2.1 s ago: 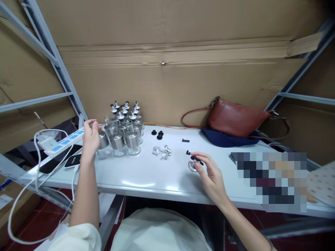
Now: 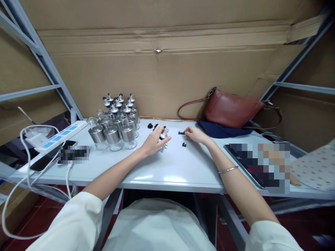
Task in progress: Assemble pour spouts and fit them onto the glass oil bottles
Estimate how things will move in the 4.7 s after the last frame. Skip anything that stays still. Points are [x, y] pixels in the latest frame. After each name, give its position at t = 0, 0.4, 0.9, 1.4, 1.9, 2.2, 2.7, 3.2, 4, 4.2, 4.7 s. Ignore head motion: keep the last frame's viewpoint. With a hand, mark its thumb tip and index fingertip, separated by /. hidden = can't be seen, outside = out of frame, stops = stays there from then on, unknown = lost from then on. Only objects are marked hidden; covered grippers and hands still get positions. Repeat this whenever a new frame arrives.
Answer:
silver pour spout: [164, 135] [168, 137] [168, 137] [168, 138] [160, 129] [158, 127] [159, 128] [160, 129] [172, 138] [168, 136] [166, 132]
black rubber stopper: [161, 138] hidden hidden hidden hidden hidden hidden hidden [169, 137] [166, 134] [162, 132]
small black spout cap: [165, 128] [173, 134] [174, 136] [179, 137] [183, 137] [185, 137] [185, 137] [184, 145] hidden hidden hidden
left hand: [171, 138]/[166, 135] [170, 142]/[171, 137] [168, 140]/[170, 135] [169, 141]/[170, 138] [161, 131]/[162, 127] [159, 129]/[160, 127] [160, 130]/[160, 127] [161, 131]/[163, 127] [169, 139]/[168, 135] [167, 136]/[165, 133] [165, 123]/[159, 136]
right hand: [186, 134]/[183, 134] [188, 135]/[185, 134] [179, 130]/[178, 135] [170, 133]/[178, 140] [181, 136]/[183, 137] [185, 134]/[184, 135] [187, 137]/[185, 139] [189, 143]/[185, 146] [173, 137]/[177, 142] [169, 135]/[173, 141] [170, 135]/[165, 135]

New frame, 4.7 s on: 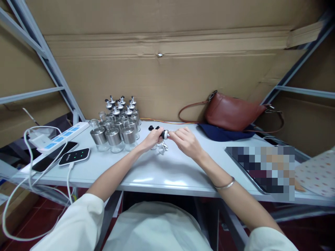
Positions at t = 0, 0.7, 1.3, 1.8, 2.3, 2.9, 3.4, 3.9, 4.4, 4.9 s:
glass oil bottle with steel sleeve: hidden hidden hidden hidden hidden [133, 124] [132, 133] [128, 139] [127, 137] [152, 168]
steel-sleeved glass bottle with pour spout: hidden hidden hidden hidden hidden [110, 111] [77, 131] [113, 138] [111, 136] [113, 133]
silver pour spout: [167, 135] [171, 141] [166, 147] [164, 151] [164, 151] hidden hidden hidden hidden hidden
silver pour spout: hidden hidden hidden hidden hidden [132, 107] [129, 109] [127, 120] [125, 120] [153, 146]
black rubber stopper: [163, 134] [155, 132] [150, 132] stops
left hand: [166, 126]/[160, 138] [150, 130]/[153, 131] [168, 156]/[167, 140] [157, 140]/[158, 131] [118, 111]/[118, 106] [102, 93]/[103, 88] [62, 93]/[48, 78] [111, 117]/[107, 114] [113, 121]/[104, 116] [143, 157]/[138, 146]
right hand: [171, 137]/[166, 138] [175, 137]/[170, 140] [172, 151]/[166, 145] [170, 149]/[165, 143] [146, 123]/[144, 117] [132, 114]/[131, 106] [126, 113]/[127, 106] [123, 125]/[128, 114] [121, 124]/[124, 117] [149, 150]/[144, 148]

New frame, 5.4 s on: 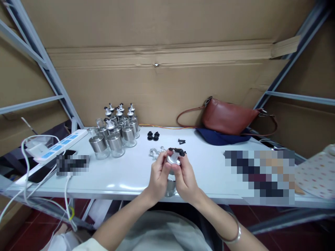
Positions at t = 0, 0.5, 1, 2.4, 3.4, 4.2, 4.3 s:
glass oil bottle with steel sleeve: [171, 181] [170, 179] [170, 181] [153, 187] [166, 183] [131, 148] [131, 146]
silver pour spout: [173, 158] [172, 152] [173, 157] [163, 159] [168, 157] [183, 143] [181, 143]
black spout lever: [177, 151] [175, 144] [178, 151] [166, 147] [168, 145] [189, 136] [187, 137]
left hand: [168, 163]/[175, 156] [169, 159]/[173, 151] [175, 163]/[173, 147] [158, 169]/[168, 157] [167, 168]/[173, 152] [133, 136]/[128, 131] [131, 134]/[127, 129]
right hand: [175, 164]/[167, 157] [172, 153]/[167, 155] [176, 154]/[169, 153] [170, 148]/[157, 156] [170, 144]/[162, 157] [190, 137]/[182, 139] [186, 139]/[178, 140]

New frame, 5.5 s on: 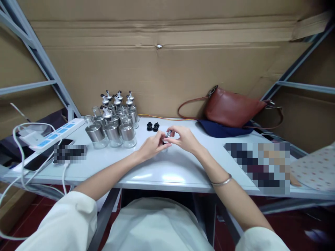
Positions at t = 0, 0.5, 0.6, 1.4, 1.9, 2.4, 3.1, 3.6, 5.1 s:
silver pour spout: [168, 136] [168, 139] [169, 144] [166, 140] [166, 140] [166, 141] [168, 142] [167, 142] [169, 145]
black spout lever: [171, 132] [171, 133] [172, 133] [186, 136] [186, 136] [182, 135] [182, 135] [181, 136] hidden
small black spout cap: hidden hidden hidden [169, 132] [170, 132] [171, 134] [171, 135] [172, 135] [173, 140]
left hand: [170, 145]/[165, 139] [174, 147]/[168, 146] [175, 149]/[169, 147] [171, 144]/[168, 139] [171, 144]/[167, 139] [171, 145]/[168, 140] [172, 147]/[169, 141] [172, 147]/[169, 141] [171, 150]/[168, 148]
right hand: [164, 138]/[167, 134] [165, 138]/[169, 138] [168, 135]/[172, 140] [190, 135]/[189, 137] [189, 137]/[186, 138] [187, 136]/[180, 136] [186, 137]/[181, 133] [190, 138]/[183, 139] [172, 138]/[176, 144]

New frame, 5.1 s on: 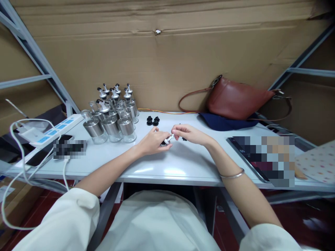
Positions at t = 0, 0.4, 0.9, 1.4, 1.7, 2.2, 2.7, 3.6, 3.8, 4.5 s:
silver pour spout: [169, 139] [168, 138] [167, 136] [167, 136] [167, 136] [168, 138] [168, 135] [170, 135] [169, 126] [181, 114]
black rubber stopper: [164, 142] [164, 141] [163, 139] [163, 139] [162, 140] [164, 141] [164, 136] [167, 134] [165, 126] [159, 112]
small black spout cap: [173, 134] [178, 130] [183, 134] [186, 137] [186, 138] [186, 139] hidden hidden hidden hidden
left hand: [171, 144]/[168, 142] [171, 143]/[169, 139] [170, 141]/[167, 138] [170, 141]/[167, 137] [170, 142]/[168, 137] [170, 144]/[169, 138] [171, 143]/[168, 132] [167, 132]/[163, 136] [165, 122]/[160, 132] [159, 115]/[160, 112]
right hand: [171, 131]/[176, 138] [176, 126]/[185, 135] [186, 127]/[186, 129] [191, 139]/[188, 138] [188, 143]/[184, 138] [181, 134]/[185, 135] [170, 134]/[174, 138] [172, 134]/[174, 143] [170, 129]/[172, 136] [185, 117]/[180, 120]

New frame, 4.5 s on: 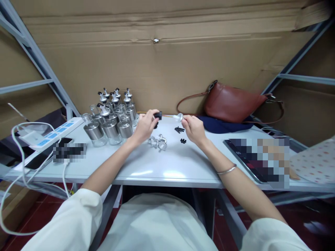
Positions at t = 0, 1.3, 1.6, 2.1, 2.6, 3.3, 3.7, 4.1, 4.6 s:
steel-sleeved glass bottle with pour spout: [110, 129] [110, 129] [110, 129] [110, 129] [110, 127] [111, 135] [135, 152] [151, 152] [156, 155]
silver pour spout: [179, 117] [169, 150] [167, 147] [167, 147] [167, 146] [174, 142] [167, 144] [165, 148] hidden
black rubber stopper: [158, 116] [151, 128] stops
left hand: [157, 119]/[159, 115] [149, 129]/[153, 127] [156, 128]/[158, 127] [165, 136]/[165, 138] [112, 118]/[101, 109] [106, 122]/[99, 116] [132, 138]/[134, 132] [150, 139]/[149, 130] [155, 139]/[159, 137]
right hand: [182, 120]/[178, 123] [173, 150]/[172, 149] [171, 146]/[171, 144] [172, 143]/[174, 143] [174, 149]/[172, 148] [176, 157]/[174, 143] [171, 159]/[168, 150] [168, 160]/[165, 150] [172, 155]/[170, 147]

